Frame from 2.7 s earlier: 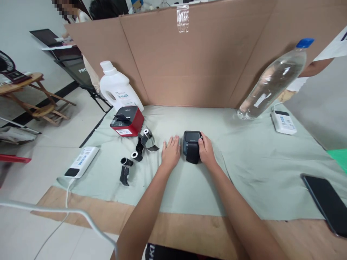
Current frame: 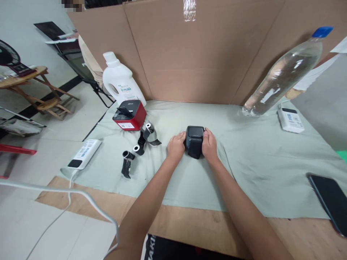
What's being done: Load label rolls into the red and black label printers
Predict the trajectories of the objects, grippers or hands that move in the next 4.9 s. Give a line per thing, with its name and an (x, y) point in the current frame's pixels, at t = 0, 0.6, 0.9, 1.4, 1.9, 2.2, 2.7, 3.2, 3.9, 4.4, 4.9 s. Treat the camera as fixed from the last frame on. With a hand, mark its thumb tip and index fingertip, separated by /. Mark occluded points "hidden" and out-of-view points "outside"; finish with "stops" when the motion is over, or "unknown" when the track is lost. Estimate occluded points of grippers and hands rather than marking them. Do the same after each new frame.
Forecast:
right hand: (206, 131)/(203, 128) (206, 131)/(203, 129) (205, 132)/(202, 129) (206, 132)/(202, 129) (205, 132)/(202, 129) (206, 132)/(202, 128) (201, 145)/(203, 135) (194, 149)/(203, 134) (201, 144)/(203, 134) stops

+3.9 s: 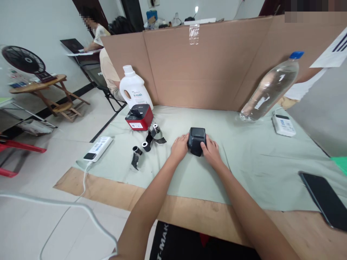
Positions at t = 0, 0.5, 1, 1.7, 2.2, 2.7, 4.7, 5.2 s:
right hand: (202, 143)/(204, 135) (204, 142)/(204, 135) (204, 142)/(205, 135) (204, 142)/(204, 135) (203, 142)/(204, 134) (207, 140)/(204, 134) (165, 120)/(166, 120) (148, 140)/(144, 136)

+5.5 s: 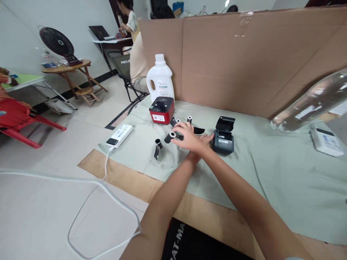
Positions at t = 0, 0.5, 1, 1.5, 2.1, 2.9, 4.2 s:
black label roll: (175, 136) (216, 128) (221, 128) (224, 129) (226, 129) (227, 132) (223, 135)
left hand: (207, 143)/(214, 136) (207, 143)/(213, 139) (216, 143)/(214, 139) (218, 145)/(211, 149) (220, 150)/(210, 155) (224, 151)/(213, 159) (224, 152)/(213, 159)
right hand: (172, 139)/(171, 134) (220, 126)/(222, 128) (227, 126)/(231, 130) (230, 129)/(234, 128) (232, 129)/(231, 126) (232, 128)/(234, 130) (227, 130)/(226, 129)

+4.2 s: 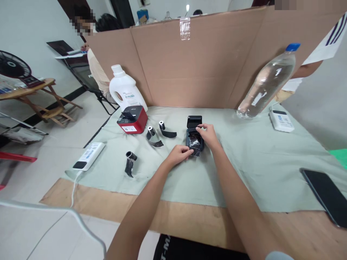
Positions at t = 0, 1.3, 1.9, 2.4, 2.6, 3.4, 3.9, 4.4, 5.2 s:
black label printer: (195, 138) (195, 138) (195, 141) (195, 141) (195, 141) (193, 137) (252, 135) (268, 137) (268, 137)
left hand: (194, 151)/(187, 159) (195, 152)/(190, 160) (195, 155)/(190, 161) (195, 155)/(189, 160) (194, 155)/(189, 161) (193, 156)/(187, 162) (196, 158)/(197, 148) (172, 160)/(176, 151) (118, 117)/(122, 116)
right hand: (196, 128)/(197, 127) (198, 122)/(200, 118) (196, 134)/(196, 127) (194, 135)/(196, 128) (194, 136)/(196, 128) (185, 142)/(193, 127) (243, 135)/(252, 120) (220, 130)/(227, 116) (131, 129)/(138, 118)

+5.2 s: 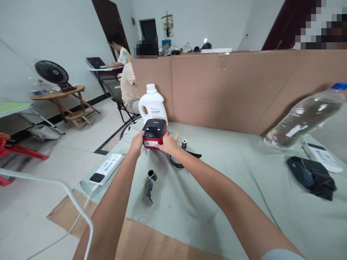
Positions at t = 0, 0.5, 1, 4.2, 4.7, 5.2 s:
red label printer: (155, 134) (221, 150) (233, 167) (237, 167) stops
black label roll with wide tail: (184, 145) (184, 145) (184, 145) (186, 149) (209, 158) (238, 158)
left hand: (144, 131)/(147, 130) (210, 153)/(203, 139) (225, 171)/(216, 157) (226, 177)/(226, 170) (223, 178)/(228, 169) (223, 180)/(219, 169)
right hand: (154, 145)/(161, 134) (219, 170)/(235, 144) (232, 183)/(246, 162) (182, 145)/(184, 143) (213, 153)/(214, 148) (245, 157)/(234, 142)

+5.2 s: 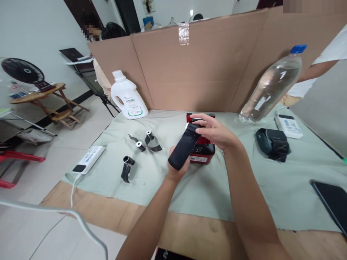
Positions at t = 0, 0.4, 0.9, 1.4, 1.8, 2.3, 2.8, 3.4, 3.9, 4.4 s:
black label roll with wide tail: (191, 132) (204, 127) (230, 138) (231, 138) (232, 138) (207, 120) (189, 134) (196, 138) (199, 141) (200, 146)
left hand: (189, 155)/(186, 146) (191, 155)/(184, 145) (190, 155)/(188, 148) (189, 155)/(188, 148) (189, 155)/(189, 149) (188, 153)/(186, 148) (186, 151)/(181, 143) (199, 154)/(190, 143) (200, 150)/(185, 138) (205, 153)/(194, 142)
right hand: (196, 130)/(189, 119) (205, 128)/(201, 121) (227, 139)/(224, 130) (232, 135)/(228, 132) (232, 136)/(231, 132) (211, 120)/(215, 113) (191, 134)/(193, 129) (202, 134)/(200, 133) (203, 133)/(202, 134) (209, 120)/(205, 118)

